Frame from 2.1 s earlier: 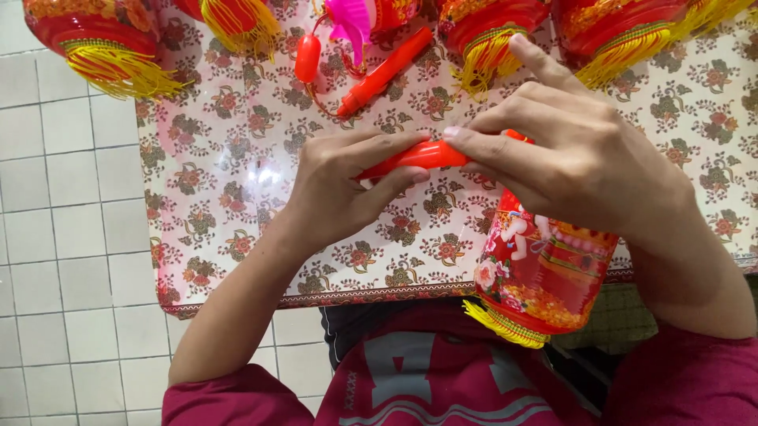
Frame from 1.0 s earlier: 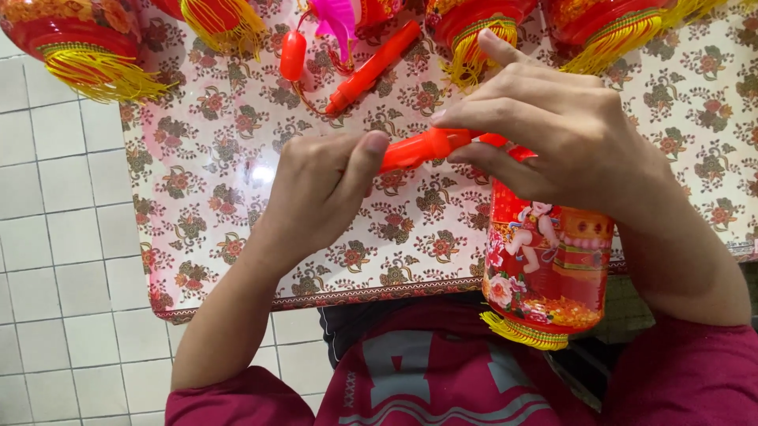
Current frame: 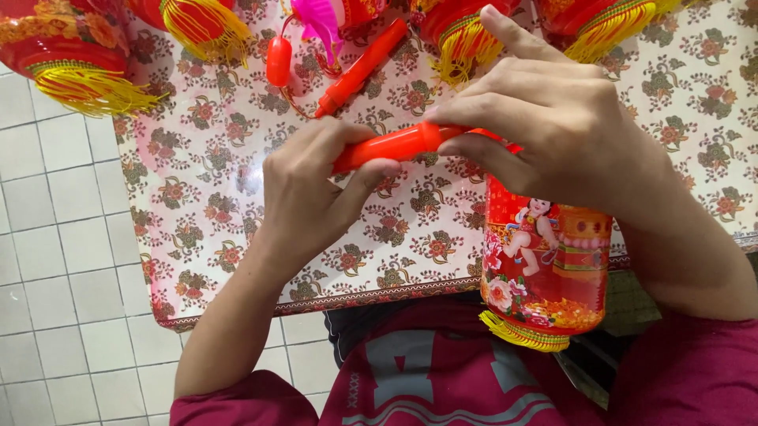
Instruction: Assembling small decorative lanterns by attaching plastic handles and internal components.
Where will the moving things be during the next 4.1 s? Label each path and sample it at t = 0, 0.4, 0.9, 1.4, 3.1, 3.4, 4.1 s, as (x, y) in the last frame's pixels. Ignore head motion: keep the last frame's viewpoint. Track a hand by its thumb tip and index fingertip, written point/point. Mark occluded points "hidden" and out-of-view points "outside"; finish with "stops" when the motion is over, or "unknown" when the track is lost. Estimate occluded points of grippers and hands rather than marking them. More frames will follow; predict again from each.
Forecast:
red plastic handle of the large lantern: (388, 147) (390, 150) (394, 143) (368, 100) outside outside hidden
left hand: (397, 166)/(372, 143) (419, 177)/(371, 129) (395, 149)/(385, 147) (378, 121)/(380, 121) unknown
right hand: (435, 143)/(433, 113) (436, 149)/(434, 119) (430, 138)/(437, 112) (554, 220)/(639, 66) unknown

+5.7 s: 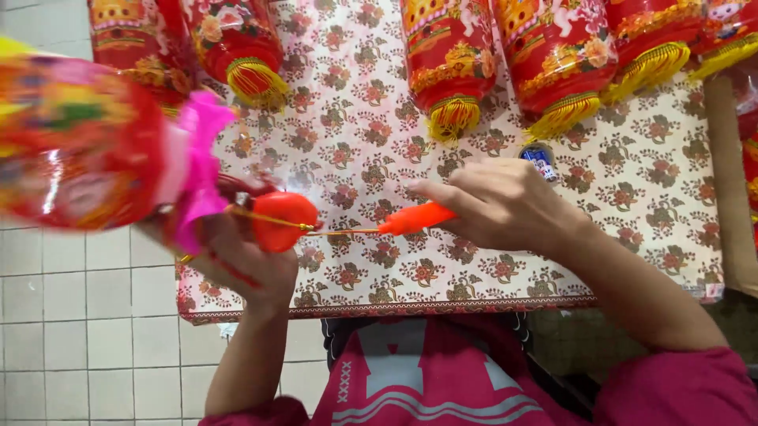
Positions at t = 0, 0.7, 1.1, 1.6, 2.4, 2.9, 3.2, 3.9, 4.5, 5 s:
small red lantern with pink roof: (95, 144) (239, 148) (292, 157) (286, 160) stops
red plastic handle tube of the small lantern: (436, 213) (450, 179) (454, 175) (452, 184) (460, 188) (456, 189) (459, 188) (462, 184) (453, 187) (450, 188)
red handle cap on a cord: (396, 225) (427, 188) (431, 180) hidden hidden hidden (417, 177) (416, 173) (414, 181) (416, 188)
left hand: (211, 209)/(139, 187) (274, 192)/(260, 205) (311, 169)/(275, 166) (458, 189)/(450, 162) (438, 179)/(430, 160) (433, 177)/(429, 160) (434, 178)/(421, 165) (437, 180)/(423, 161) (438, 187)/(421, 172) (440, 189)/(432, 169)
right hand: (425, 209)/(413, 190) (455, 196)/(450, 172) (462, 191)/(458, 178) (466, 188)/(458, 175) (481, 166)/(473, 170) (477, 187)/(471, 148) (462, 184)/(467, 160) (464, 180)/(473, 161) (475, 183)/(473, 159) (474, 180)/(465, 153)

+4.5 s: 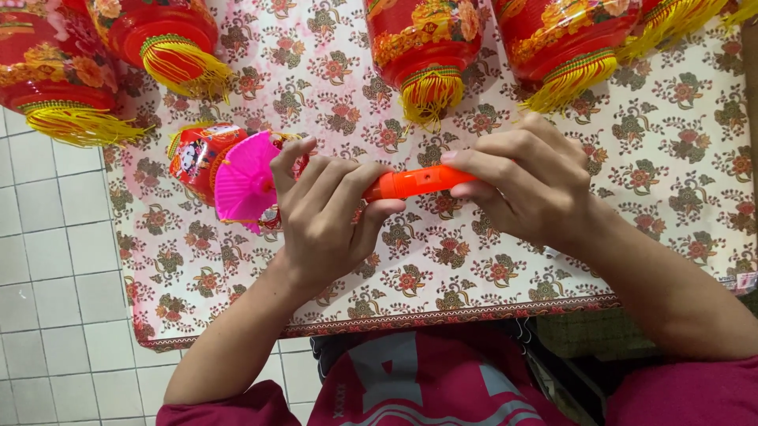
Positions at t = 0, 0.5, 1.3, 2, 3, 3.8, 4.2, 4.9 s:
red plastic handle tube of the small lantern: (436, 179) (431, 181) (437, 164) (360, 200) (404, 203) (376, 207) (390, 241) (413, 246)
red handle cap on a cord: (378, 187) (382, 195) (404, 184) (399, 180) stops
blue and white AA battery: (534, 136) (534, 136) (534, 136) (534, 136) (457, 203) hidden hidden hidden
blue and white AA battery: (541, 138) (541, 138) (541, 138) (541, 138) (541, 138) (541, 138) (511, 173) (444, 250)
left hand: (400, 202)/(382, 179) (406, 201)/(395, 175) (430, 207)/(411, 162) (348, 220)/(383, 188) (413, 220)/(420, 188) (357, 230)/(390, 217) (429, 233)/(389, 252) (430, 242)/(408, 251)
right hand: (452, 188)/(448, 157) (450, 186)/(438, 150) (447, 176)/(445, 154) (523, 186)/(521, 142) (465, 218)/(469, 195) (497, 190)/(507, 98) (516, 129)/(537, 124) (459, 256)/(442, 233)

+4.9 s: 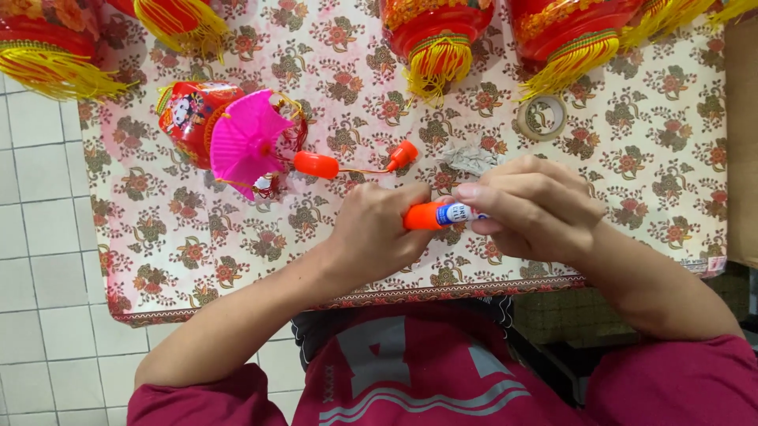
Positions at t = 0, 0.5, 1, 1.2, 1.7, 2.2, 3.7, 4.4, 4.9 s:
small red lantern with pink roof: (221, 128) (221, 128) (237, 114) (304, 110) (371, 109) stops
red plastic handle tube of the small lantern: (419, 217) (362, 156) (374, 155) (390, 156) (402, 176) (397, 174) (407, 189) (404, 195) (387, 188)
red handle cap on a cord: (403, 155) (403, 155) (443, 135) (546, 87) (470, 159) (458, 169) (453, 184) (459, 195) (465, 198)
blue and white AA battery: (459, 213) (375, 144) (404, 132) (426, 134) (441, 166) (437, 169) hidden hidden hidden
left hand: (436, 214)/(414, 222) (404, 170)/(391, 146) (391, 155)/(404, 139) (407, 163)/(418, 139) (412, 184)/(428, 152) (411, 186)/(415, 159) (428, 211)/(408, 173) (432, 217)/(418, 177) (366, 158)/(389, 140)
right hand: (473, 220)/(458, 196) (442, 188)/(426, 148) (444, 145)/(435, 124) (531, 92)/(546, 59) (460, 155)/(478, 118) (450, 183)/(458, 170) (452, 196)/(452, 187) (450, 217)/(465, 191) (474, 212)/(475, 205)

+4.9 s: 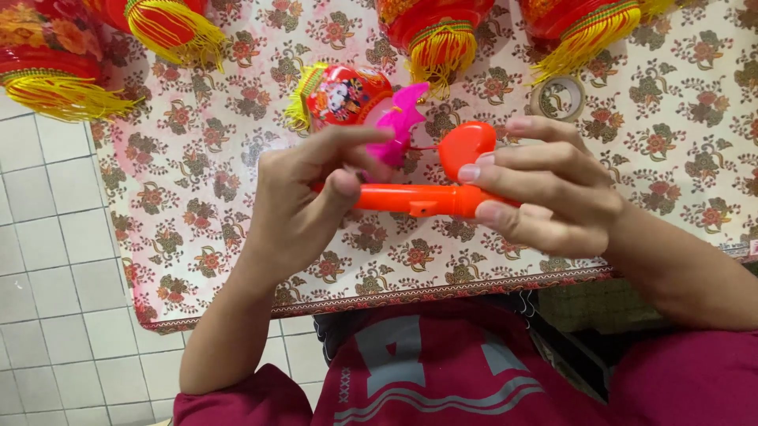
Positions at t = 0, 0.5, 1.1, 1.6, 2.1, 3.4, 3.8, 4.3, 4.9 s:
red plastic handle tube of the small lantern: (388, 198) (390, 182) (408, 178) (402, 181) (396, 175) (403, 169) (396, 190) (390, 174) (405, 178)
red handle cap on a cord: (473, 201) (477, 184) (482, 173) (476, 175) (477, 168) (484, 150) (480, 189) (483, 171) (487, 167)
left hand: (362, 171)/(388, 145) (402, 193)/(387, 167) (404, 191)/(399, 177) (382, 167)/(402, 158) (400, 178)/(399, 154) (408, 182)/(393, 160) (368, 170)/(367, 157) (380, 187)/(361, 167) (396, 202)/(371, 199)
right hand: (483, 216)/(483, 209) (473, 193)/(482, 184) (488, 190)/(497, 164) (471, 182)/(481, 183) (466, 182)/(485, 167) (485, 160)/(490, 141) (473, 191)/(488, 210) (477, 177)/(487, 184) (487, 174)/(499, 156)

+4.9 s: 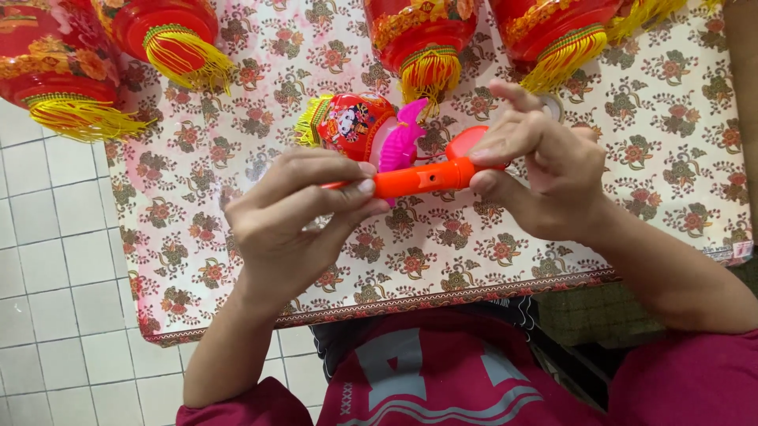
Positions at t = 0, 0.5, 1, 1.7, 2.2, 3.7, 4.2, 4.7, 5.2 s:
small red lantern with pink roof: (364, 130) (364, 130) (396, 185) (433, 169) (461, 142) (462, 146) (461, 160) (453, 255) (451, 261)
red plastic handle tube of the small lantern: (397, 182) (416, 189) (358, 175) (293, 129) (325, 130) (333, 145) (307, 135) (401, 177) (408, 184)
red handle cap on a cord: (473, 172) (470, 173) (388, 155) (259, 64) (322, 70) (343, 96) (344, 99) (453, 169) (454, 175)
left hand: (388, 202)/(366, 200) (432, 211)/(420, 167) (345, 194)/(369, 151) (322, 144)/(296, 95) (324, 139)/(348, 107) (347, 150)/(361, 144) (337, 138)/(308, 113) (412, 191)/(397, 158) (429, 199)/(416, 171)
right hand: (472, 179)/(483, 162) (471, 183)/(479, 167) (493, 169)/(453, 107) (434, 220)/(441, 129) (493, 150)/(496, 71) (491, 157)/(501, 71) (445, 178)/(454, 86) (474, 167)/(460, 122) (448, 183)/(451, 166)

